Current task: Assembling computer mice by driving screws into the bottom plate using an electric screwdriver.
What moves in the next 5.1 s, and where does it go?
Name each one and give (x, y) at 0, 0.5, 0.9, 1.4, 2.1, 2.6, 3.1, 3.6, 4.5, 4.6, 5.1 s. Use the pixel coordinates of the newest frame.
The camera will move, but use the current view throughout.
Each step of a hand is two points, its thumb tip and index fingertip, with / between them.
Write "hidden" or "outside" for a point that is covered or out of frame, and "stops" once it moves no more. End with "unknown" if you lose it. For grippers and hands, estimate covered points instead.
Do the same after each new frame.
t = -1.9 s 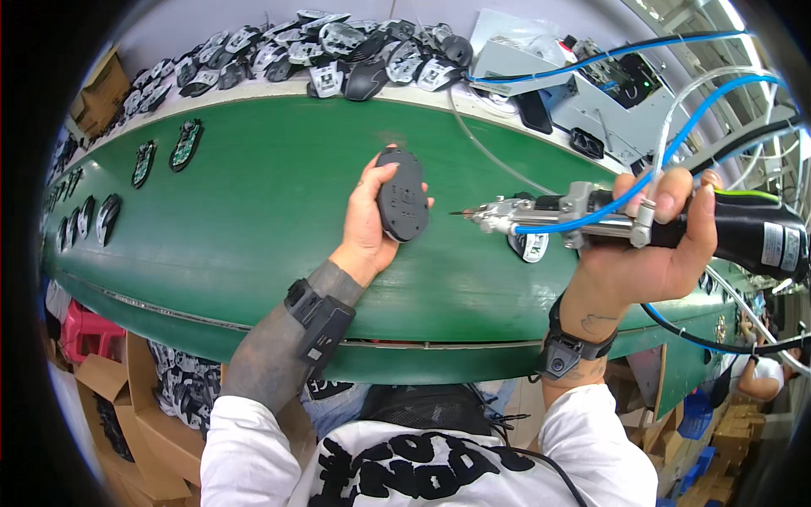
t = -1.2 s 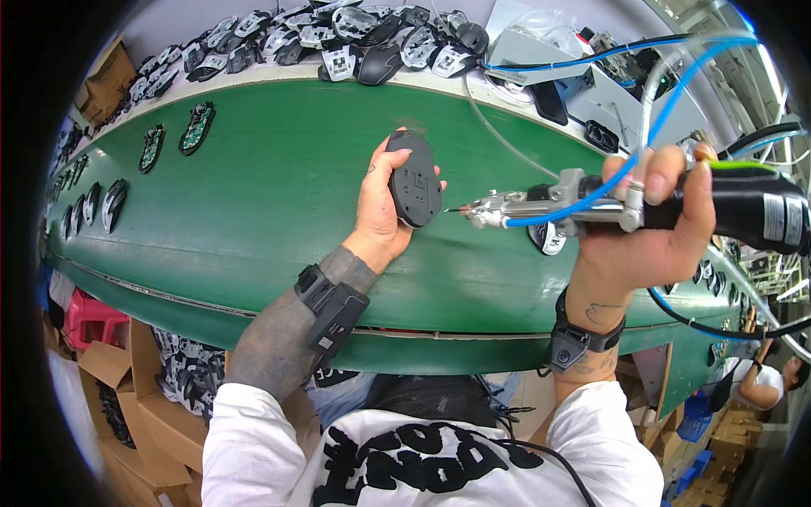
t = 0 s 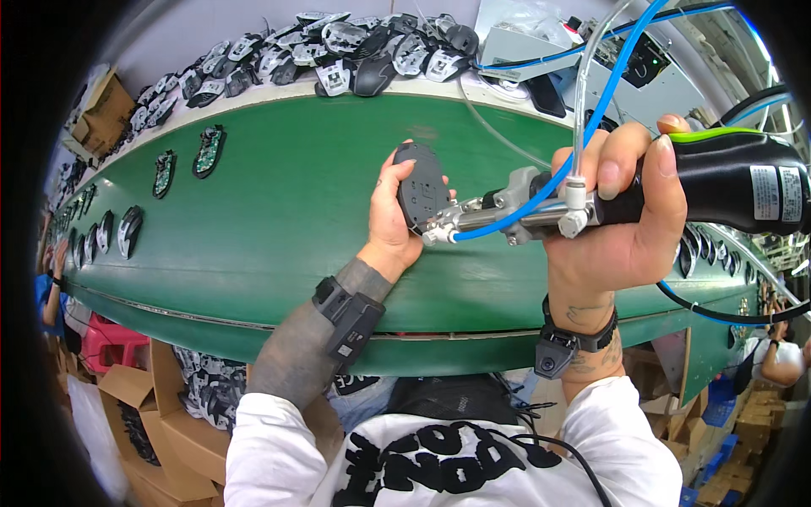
electric screwdriver: (627, 196) (637, 196) (634, 196) (634, 198) (637, 116) (688, 139) (663, 123) (621, 139) (652, 118) (647, 125) (657, 130)
black and silver mouse: (422, 188) (424, 189) (422, 188) (419, 190) (440, 188) (453, 188) (467, 197) (513, 215) (536, 247) (526, 241) (522, 233)
left hand: (408, 162)/(415, 144) (411, 165)/(416, 144) (413, 165)/(413, 144) (411, 163)/(411, 145) (382, 172)/(387, 153) (415, 194)/(404, 156) (414, 197)/(413, 167) (439, 213)/(429, 185) (449, 226)/(454, 200) (442, 227)/(448, 198) (434, 232)/(447, 196)
right hand: (677, 156)/(660, 112) (684, 160)/(673, 119) (677, 157)/(666, 116) (684, 161)/(673, 115) (594, 135)/(635, 94) (655, 185)/(687, 161) (603, 196)/(666, 191) (557, 218)/(622, 200) (584, 206)/(645, 194) (582, 206)/(640, 192) (578, 212)/(634, 184)

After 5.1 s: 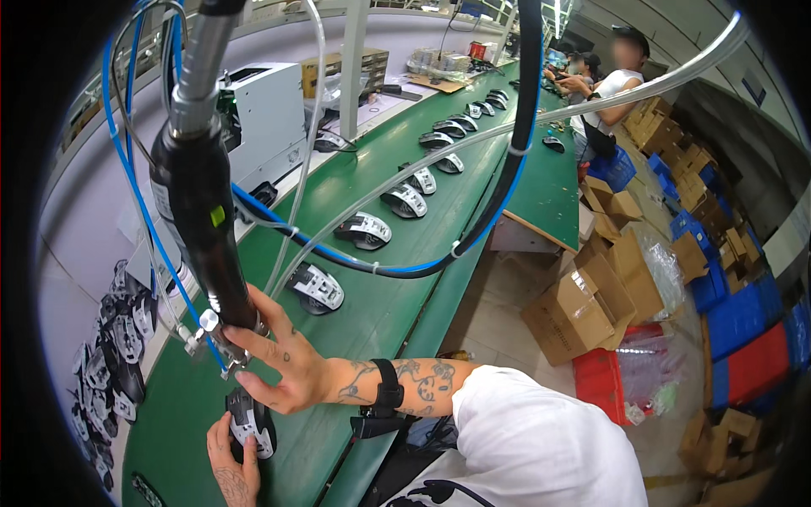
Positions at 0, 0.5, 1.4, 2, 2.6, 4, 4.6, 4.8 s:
electric screwdriver: (209, 241) (222, 254) (295, 234) (292, 234) (292, 226) (309, 234) (278, 233) (279, 235)
right hand: (250, 373)/(229, 329) (255, 390)/(232, 354) (286, 341)/(283, 288) (285, 344)/(282, 284) (284, 343)/(278, 289) (291, 348)/(285, 298) (275, 334)/(276, 278) (274, 333)/(275, 280)

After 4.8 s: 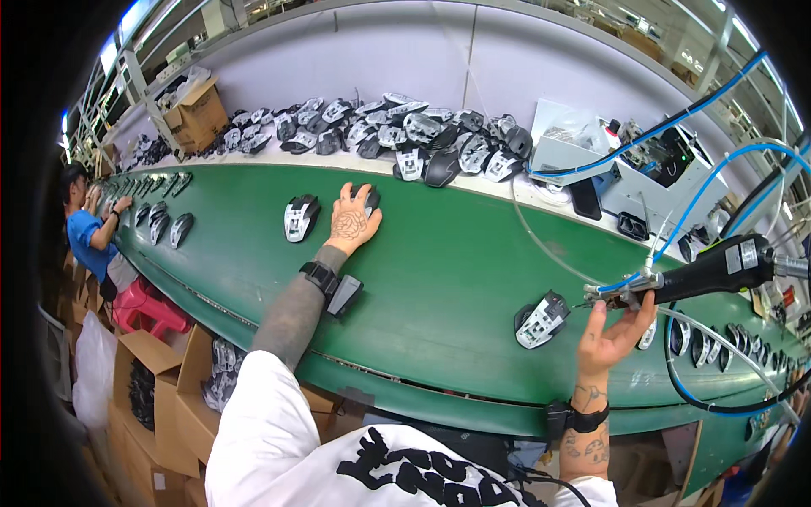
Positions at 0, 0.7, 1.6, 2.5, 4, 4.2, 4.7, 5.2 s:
electric screwdriver: (684, 280) (693, 311) hidden (642, 267) (596, 287) (610, 294) (600, 303) (618, 281)
black and silver mouse top shell: (366, 203) (435, 258) (483, 302) (476, 291) (459, 269) (458, 269) (468, 280) (480, 276)
mouse bottom plate with circuit board: (362, 207) (432, 267) (480, 296) (474, 284) (443, 266) (443, 266) (452, 276) (466, 274)
left hand: (378, 212)/(368, 183) (444, 270)/(443, 233) (479, 282)/(497, 267) (468, 267)/(494, 261) (443, 244)/(468, 243) (447, 245)/(459, 246) (459, 255)/(469, 245) (477, 240)/(470, 222)
right hand: (607, 305)/(656, 292) (722, 287)/(732, 252) unknown

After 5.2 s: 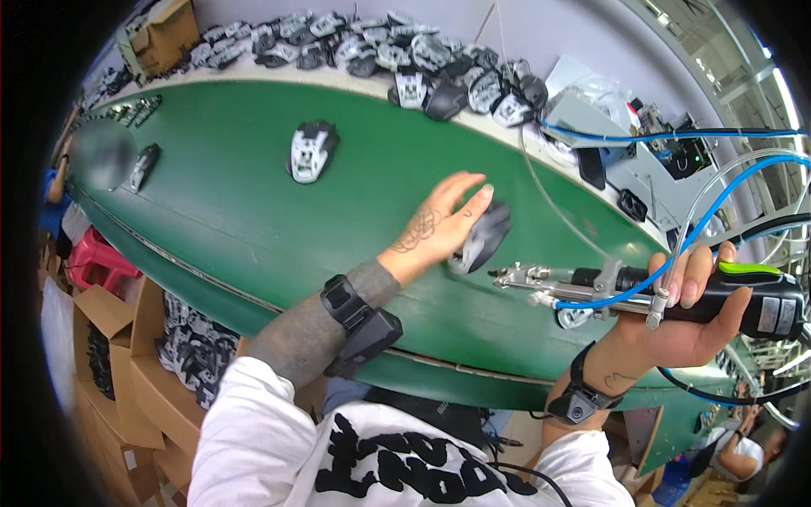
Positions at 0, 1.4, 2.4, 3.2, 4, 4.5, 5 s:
electric screwdriver: (665, 292) (626, 266) (678, 290) (683, 283) (650, 298) (638, 285) hidden
black and silver mouse top shell: (312, 151) (480, 284) (504, 270) (490, 252) (456, 221) (456, 221) (464, 230)
black and silver mouse top shell: (482, 237) (529, 291) stops
mouse bottom plate with circuit board: hidden (477, 243) (488, 272) (478, 254) (452, 219) (454, 222) (476, 225)
left hand: (489, 198)/(479, 175) (493, 197)/(495, 191) (496, 240)/(516, 230) (478, 224)/(499, 211) (448, 189)/(464, 176) (451, 192)/(465, 173) (478, 201)/(478, 189)
right hand: (746, 301)/(730, 250) (726, 289)/(684, 289) (747, 308)/(737, 266) (737, 294)/(728, 258) (736, 314)/(721, 258) (726, 302)/(705, 245) unknown

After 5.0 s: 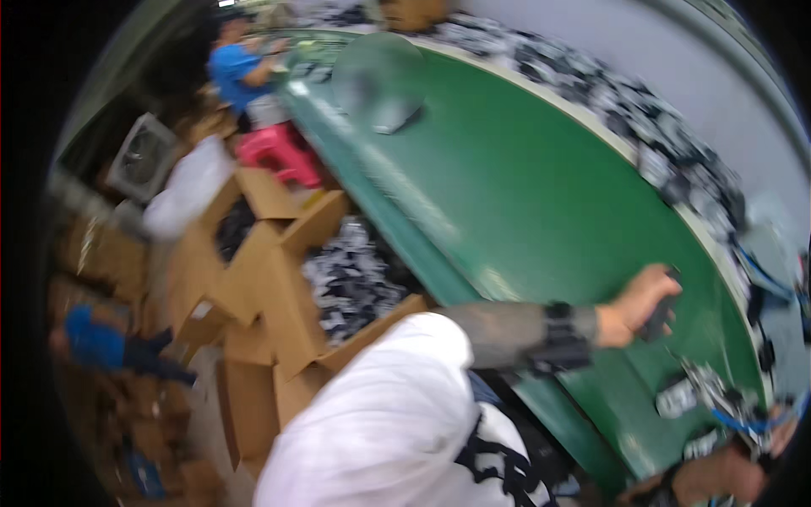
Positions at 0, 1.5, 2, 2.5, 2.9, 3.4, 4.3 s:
black and silver mouse top shell: (659, 304) (627, 292) (651, 329) (678, 378) stops
left hand: (674, 284)/(673, 273) (653, 321)/(668, 297) unknown

